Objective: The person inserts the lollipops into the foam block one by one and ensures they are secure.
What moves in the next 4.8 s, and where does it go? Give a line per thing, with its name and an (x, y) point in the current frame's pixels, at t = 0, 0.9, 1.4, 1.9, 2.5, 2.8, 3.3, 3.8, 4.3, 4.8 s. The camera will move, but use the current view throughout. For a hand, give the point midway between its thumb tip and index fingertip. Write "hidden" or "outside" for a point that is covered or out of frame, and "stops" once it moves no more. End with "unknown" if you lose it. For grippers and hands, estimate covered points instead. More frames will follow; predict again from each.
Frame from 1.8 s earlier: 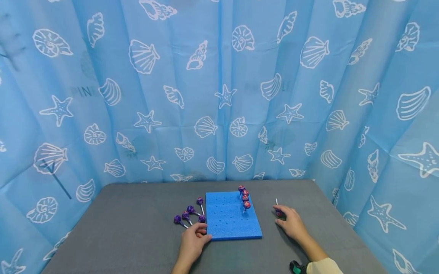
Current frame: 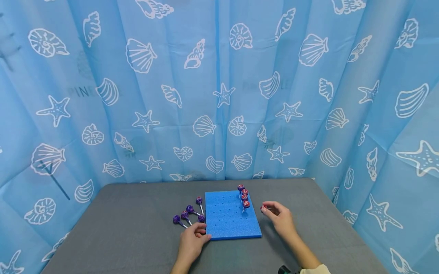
purple-wrapped lollipop: (264, 209) (256, 206) (253, 206) (252, 206) (252, 208) (252, 208) (251, 211) stops
right hand: (267, 207) (260, 203) (257, 203) (257, 203) (257, 205) (257, 206) (256, 208) (255, 210) (259, 208) (263, 210)

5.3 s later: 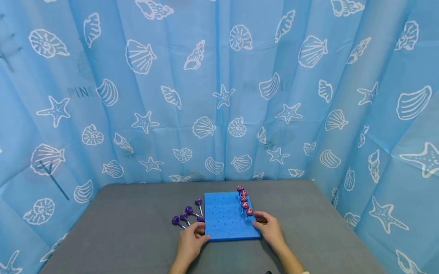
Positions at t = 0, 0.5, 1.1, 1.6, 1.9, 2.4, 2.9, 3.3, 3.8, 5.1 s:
purple-wrapped lollipop: (200, 219) (200, 218) (199, 216) (200, 218) (200, 219) (199, 218) (202, 208) (204, 206) (210, 203) (222, 206)
left hand: (212, 232) (211, 226) (207, 217) (208, 218) (207, 220) (208, 219) (208, 207) (209, 205) (216, 202) (228, 205)

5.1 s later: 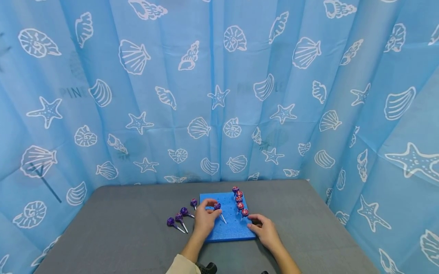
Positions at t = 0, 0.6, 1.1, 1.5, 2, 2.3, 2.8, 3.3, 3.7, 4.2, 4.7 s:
purple-wrapped lollipop: (217, 206) (223, 208) (227, 212) stops
left hand: (223, 206) (229, 208) (233, 212) (233, 212) (234, 212) (234, 213) (226, 209) (216, 204) (207, 202) (198, 200) (201, 201)

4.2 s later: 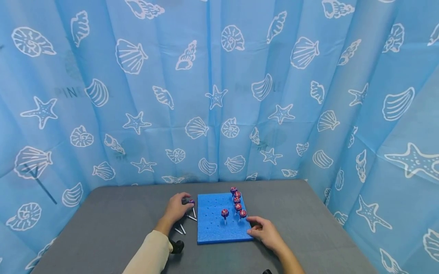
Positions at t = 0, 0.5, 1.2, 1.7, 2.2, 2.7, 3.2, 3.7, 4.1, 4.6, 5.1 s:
purple-wrapped lollipop: (191, 202) (192, 202) (193, 198) (198, 198) (205, 206) (209, 208) (213, 209) (216, 213) stops
left hand: (196, 201) (199, 202) (198, 197) (204, 198) (210, 205) (215, 207) (219, 210) (223, 213) (224, 216) (223, 215) (220, 215)

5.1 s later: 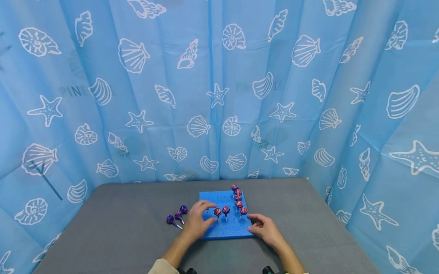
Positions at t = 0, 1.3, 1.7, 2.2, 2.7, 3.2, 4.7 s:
purple-wrapped lollipop: (184, 209) (184, 209) (184, 209) (183, 208) (183, 208) (184, 205) (206, 191)
left hand: (221, 212) (193, 208) (191, 206) (191, 206) (190, 206) (190, 202) (212, 191)

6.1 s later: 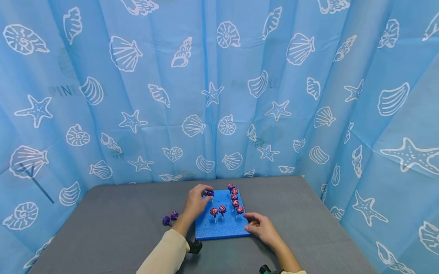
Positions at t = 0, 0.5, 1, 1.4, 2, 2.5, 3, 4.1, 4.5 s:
purple-wrapped lollipop: hidden hidden hidden hidden hidden hidden (174, 215) (175, 208) (182, 204)
left hand: (217, 193) (218, 193) (213, 193) (207, 196) (199, 203) (193, 209) (185, 214) (181, 208) (187, 204)

